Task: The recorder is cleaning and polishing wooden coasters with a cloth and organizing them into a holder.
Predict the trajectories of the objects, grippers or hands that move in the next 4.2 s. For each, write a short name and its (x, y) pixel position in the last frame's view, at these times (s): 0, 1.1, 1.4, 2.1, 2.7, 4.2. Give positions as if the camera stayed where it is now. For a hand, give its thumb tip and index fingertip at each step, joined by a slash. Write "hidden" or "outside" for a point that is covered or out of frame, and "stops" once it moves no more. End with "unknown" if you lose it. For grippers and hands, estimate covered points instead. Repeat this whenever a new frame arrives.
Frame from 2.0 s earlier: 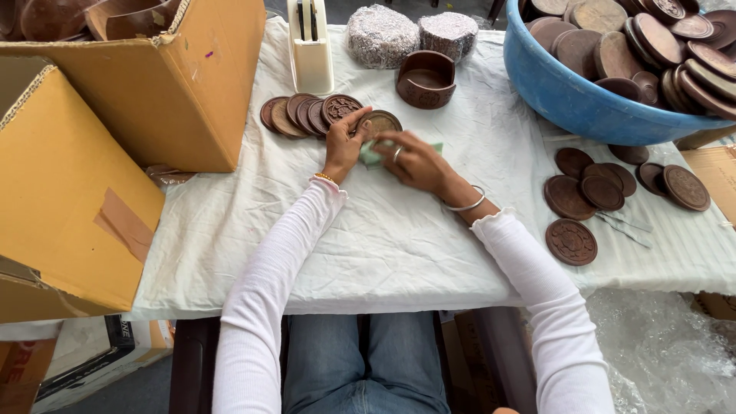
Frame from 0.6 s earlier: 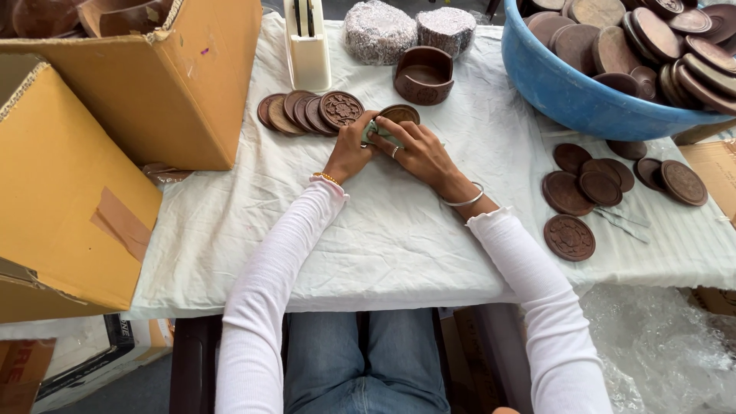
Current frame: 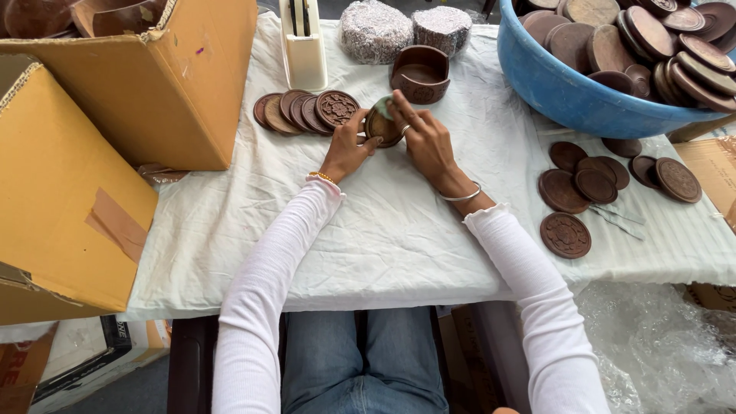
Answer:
tan-faced wooden coaster: (384, 127) (384, 122) (387, 120) (376, 133) (378, 129) (362, 116)
left hand: (379, 140)/(375, 113) (381, 137)/(373, 113) (381, 139)/(373, 116) (383, 144)/(373, 109) (387, 146)/(370, 116) (348, 105)/(355, 102)
right hand: (403, 132)/(386, 110) (411, 133)/(393, 101) (404, 134)/(383, 108) (394, 141)/(376, 121) (400, 134)/(383, 113) (404, 148)/(375, 126)

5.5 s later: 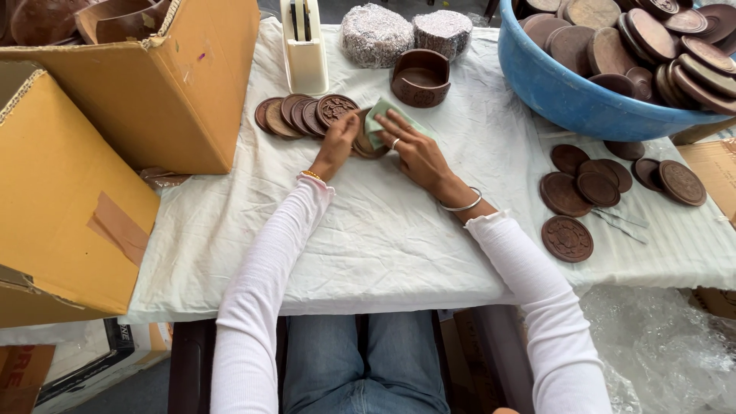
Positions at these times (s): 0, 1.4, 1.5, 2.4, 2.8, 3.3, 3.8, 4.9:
light green cloth: (385, 121) (383, 135) (389, 135) (386, 131) (386, 125) (395, 121) (370, 140) (369, 145)
tan-faced wooden coaster: (369, 133) (367, 121) (359, 116) (375, 128) (370, 132) (380, 127) (365, 133) (359, 101)
left hand: (352, 113)/(365, 109) (343, 109)/(354, 103) (336, 105)/(348, 99) (376, 163)/(372, 124) (377, 161)/(371, 120) (367, 127)/(366, 117) (356, 118)/(367, 115) (343, 93)/(343, 80)
right hand: (396, 148)/(372, 134) (381, 160)/(357, 153) (382, 159)/(363, 153) (382, 157)/(359, 141) (386, 156)/(362, 133) (398, 128)/(400, 101) (385, 158)/(365, 139) (389, 156)/(375, 142)

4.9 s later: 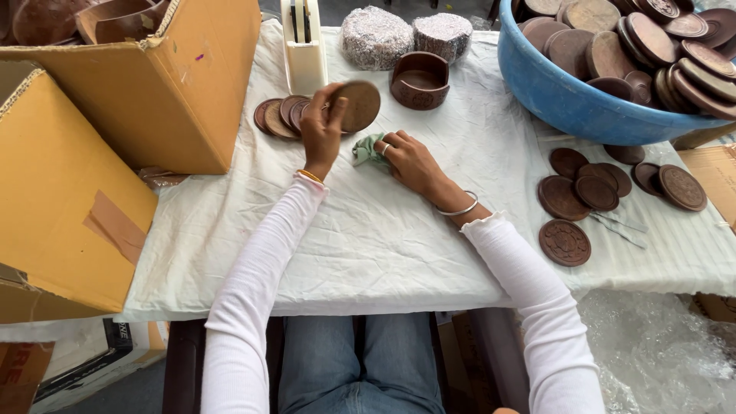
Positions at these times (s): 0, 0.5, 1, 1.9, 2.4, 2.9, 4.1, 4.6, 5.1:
light green cloth: (368, 149) (373, 163) (376, 155) (380, 140) (396, 107) (399, 119) (393, 118) (395, 125) (397, 127)
tan-faced wooden coaster: (355, 107) (426, 73) (419, 85) (419, 78) stops
dark flower-carved wooden coaster: (332, 116) (332, 116) (332, 116) (334, 123) (384, 128) (394, 130) (385, 120) (388, 119) (396, 118)
left hand: (342, 98)/(341, 85) (405, 70)/(418, 62) (407, 92)/(414, 89) (349, 132)/(337, 94) (368, 110)/(378, 112) (380, 115)/(393, 112) (370, 110)/(380, 99) (376, 110)/(387, 97) (385, 114)/(393, 101)
right hand: (387, 161)/(374, 146) (380, 166)/(375, 156) (379, 165)/(373, 155) (393, 149)/(388, 134) (410, 126)/(405, 101) (408, 136)/(399, 125) (406, 144)/(392, 131) (389, 137)/(400, 128) (408, 138)/(395, 128)

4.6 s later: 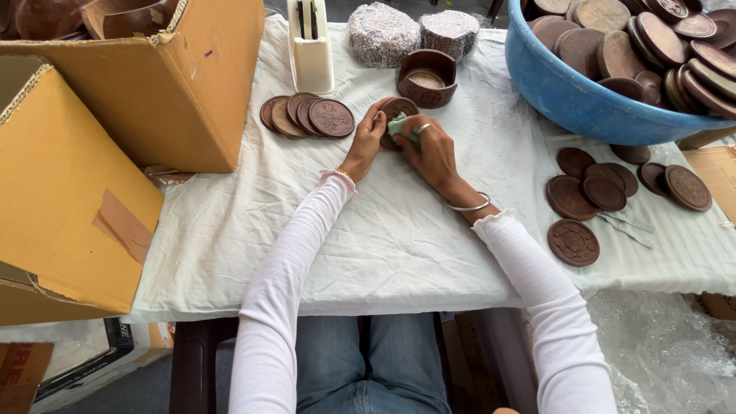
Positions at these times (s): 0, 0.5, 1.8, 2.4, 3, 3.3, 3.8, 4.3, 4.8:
light green cloth: (401, 128) (404, 129) (429, 119) (407, 129) (422, 119) (406, 124) (419, 121) (401, 130) (412, 121)
dark flower-carved wooden coaster: (396, 122) (403, 121) (405, 122) (411, 122) (407, 126) (408, 122) (407, 125) (410, 121) (414, 123)
left hand: (382, 111)/(393, 98) (391, 115)/(399, 103) (396, 117)/(401, 100) (397, 120)/(403, 102) (409, 139)/(406, 101) (406, 148)/(401, 98) (409, 146)/(406, 100) stops
right hand: (396, 139)/(407, 130) (415, 141)/(401, 131) (422, 121)/(422, 101) (412, 128)/(417, 113) (420, 118)/(427, 102) (410, 135)/(410, 115) (417, 124)/(422, 109) (409, 134)/(411, 118) (417, 129)/(414, 115)

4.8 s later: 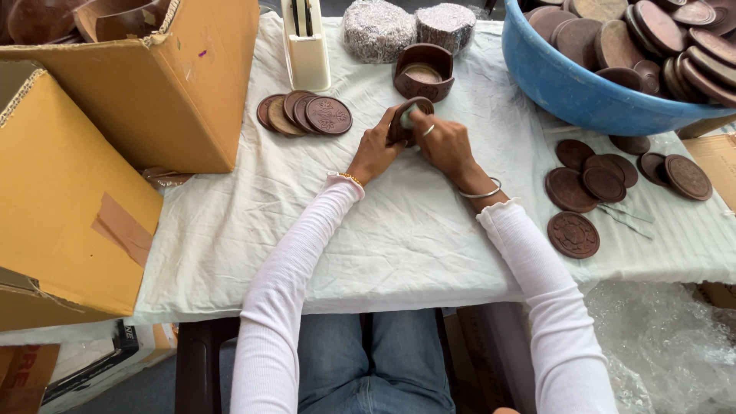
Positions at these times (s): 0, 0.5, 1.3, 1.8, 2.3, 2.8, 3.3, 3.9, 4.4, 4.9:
light green cloth: (408, 118) (427, 109) (422, 115) (426, 113) (419, 133) (417, 133) (414, 140) (408, 133) (411, 130) (423, 122)
left hand: (402, 143)/(403, 103) (405, 141)/(398, 107) (404, 144)/(398, 110) (406, 143)/(397, 113) (404, 146)/(388, 87) (405, 147)/(391, 87) (405, 149)/(395, 90) (406, 150)/(403, 92) stops
right hand: (413, 127)/(410, 112) (422, 116)/(424, 103) (418, 120)/(422, 107) (423, 114)/(430, 104) (412, 134)/(416, 121) (413, 133)/(418, 120) (408, 147)/(408, 132) (402, 139)/(405, 125) (403, 135)/(407, 122) (410, 125)/(418, 115)

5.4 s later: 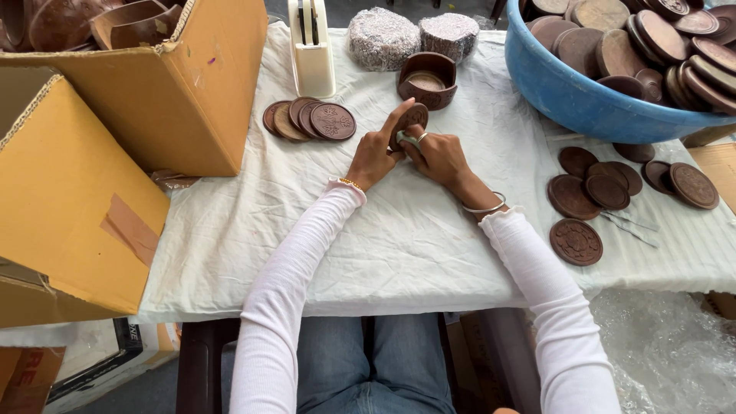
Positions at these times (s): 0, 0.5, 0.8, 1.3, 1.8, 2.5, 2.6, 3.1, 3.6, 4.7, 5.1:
light green cloth: (407, 138) (428, 121) (420, 122) (409, 130) (422, 120) (415, 126) (424, 127) (417, 130) (397, 143) (405, 138) (422, 120)
right hand: (409, 138)/(414, 126) (417, 123)/(425, 113) (413, 129)/(419, 118) (414, 132)/(419, 117) (413, 128)/(419, 116) (409, 131)/(415, 123) (414, 126)/(421, 119) (408, 130)/(415, 121) (402, 145)/(405, 135) (410, 144)/(414, 138) (420, 124)/(427, 116)

